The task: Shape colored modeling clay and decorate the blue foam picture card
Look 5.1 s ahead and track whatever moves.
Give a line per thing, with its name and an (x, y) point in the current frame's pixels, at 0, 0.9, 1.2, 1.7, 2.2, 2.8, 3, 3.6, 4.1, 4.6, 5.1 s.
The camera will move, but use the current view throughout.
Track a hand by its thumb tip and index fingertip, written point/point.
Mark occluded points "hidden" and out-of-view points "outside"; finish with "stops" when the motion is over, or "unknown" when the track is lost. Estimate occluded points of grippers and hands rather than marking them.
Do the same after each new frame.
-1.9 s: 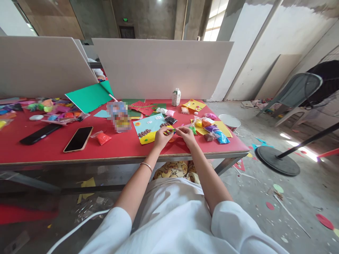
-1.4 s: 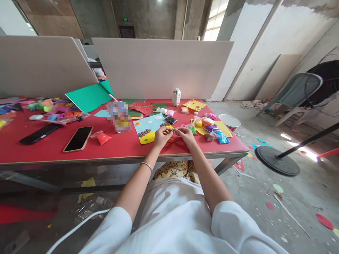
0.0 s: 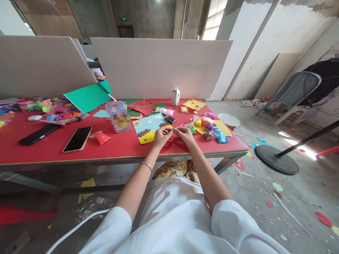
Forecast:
small green clay piece: (173, 130) (172, 130) (172, 130) (172, 130) (172, 130) (171, 130) (166, 133) (163, 134) stops
pink plastic sculpting tool: hidden hidden hidden hidden hidden (180, 128) (180, 128) (180, 128) (180, 128) (177, 131) (181, 121)
left hand: (171, 131)/(172, 131) (171, 129)/(170, 129) (170, 129)/(169, 129) (170, 129)/(170, 130) (171, 129)/(171, 130) (167, 125)/(171, 125) (163, 124)/(171, 123) (157, 127)/(166, 124) stops
right hand: (174, 130)/(174, 131) (174, 129)/(173, 131) (173, 130)/(172, 132) (173, 129)/(172, 132) (172, 131)/(172, 133) (172, 130)/(171, 131) (168, 132)/(168, 132) (186, 128)/(181, 126) (184, 130)/(183, 133) (184, 134)/(181, 134) (179, 122)/(182, 113)

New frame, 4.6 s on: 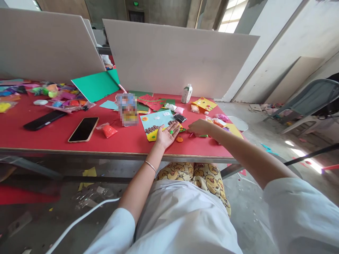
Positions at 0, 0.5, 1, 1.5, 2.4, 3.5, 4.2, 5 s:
pink plastic sculpting tool: (189, 131) (198, 120) (184, 126) (180, 131) stops
left hand: (166, 124)/(175, 122) (165, 124)/(175, 122) (166, 124)/(177, 124) (167, 123)/(178, 124) (167, 124)/(179, 123) (170, 125)/(179, 123) (170, 126)/(179, 124) (176, 130)/(178, 123)
right hand: (194, 134)/(190, 134) (192, 121)/(196, 112) (188, 124)/(187, 124) (185, 128)/(183, 130) stops

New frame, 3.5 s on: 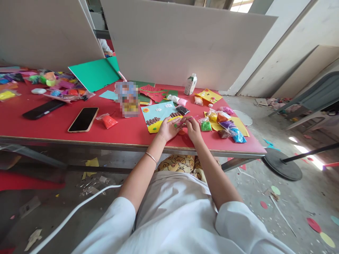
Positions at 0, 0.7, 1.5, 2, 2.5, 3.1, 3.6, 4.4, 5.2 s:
left hand: (172, 117)/(181, 115) (172, 117)/(181, 115) (177, 122)/(180, 114) stops

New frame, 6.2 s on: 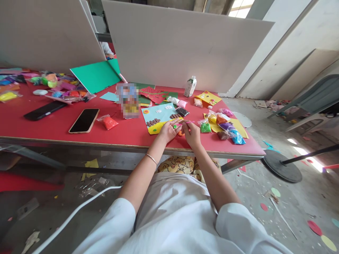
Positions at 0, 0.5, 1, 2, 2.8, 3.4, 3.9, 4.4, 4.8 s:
small green clay piece: (175, 127) (175, 127) (175, 127) (175, 127) (175, 127) (175, 128) (175, 128) (175, 126) (166, 121)
pink plastic sculpting tool: (181, 124) (181, 125) (181, 124) (181, 125) (180, 125) hidden hidden (194, 123) (189, 122)
left hand: (175, 123)/(178, 117) (175, 123)/(179, 117) (175, 123)/(179, 117) (177, 126)/(180, 115) (176, 126)/(178, 115) (177, 126)/(180, 116) (177, 126)/(180, 116) (176, 124)/(179, 115) (167, 120)/(168, 109)
right hand: (184, 123)/(180, 126) (183, 123)/(180, 126) (183, 123)/(179, 126) (182, 124)/(179, 126) (182, 124)/(178, 126) (180, 125)/(178, 127) (181, 125)/(179, 127) (192, 122)/(188, 120) (188, 122)/(184, 119)

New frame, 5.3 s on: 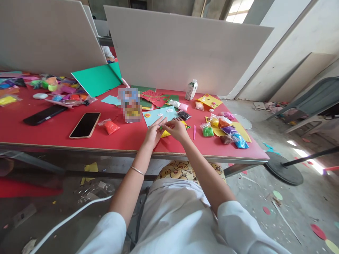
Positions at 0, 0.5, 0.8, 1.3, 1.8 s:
left hand: (161, 127)/(164, 115) (149, 127)/(152, 122) (149, 131)/(155, 126) stops
right hand: (163, 125)/(163, 127) (162, 132)/(164, 134) stops

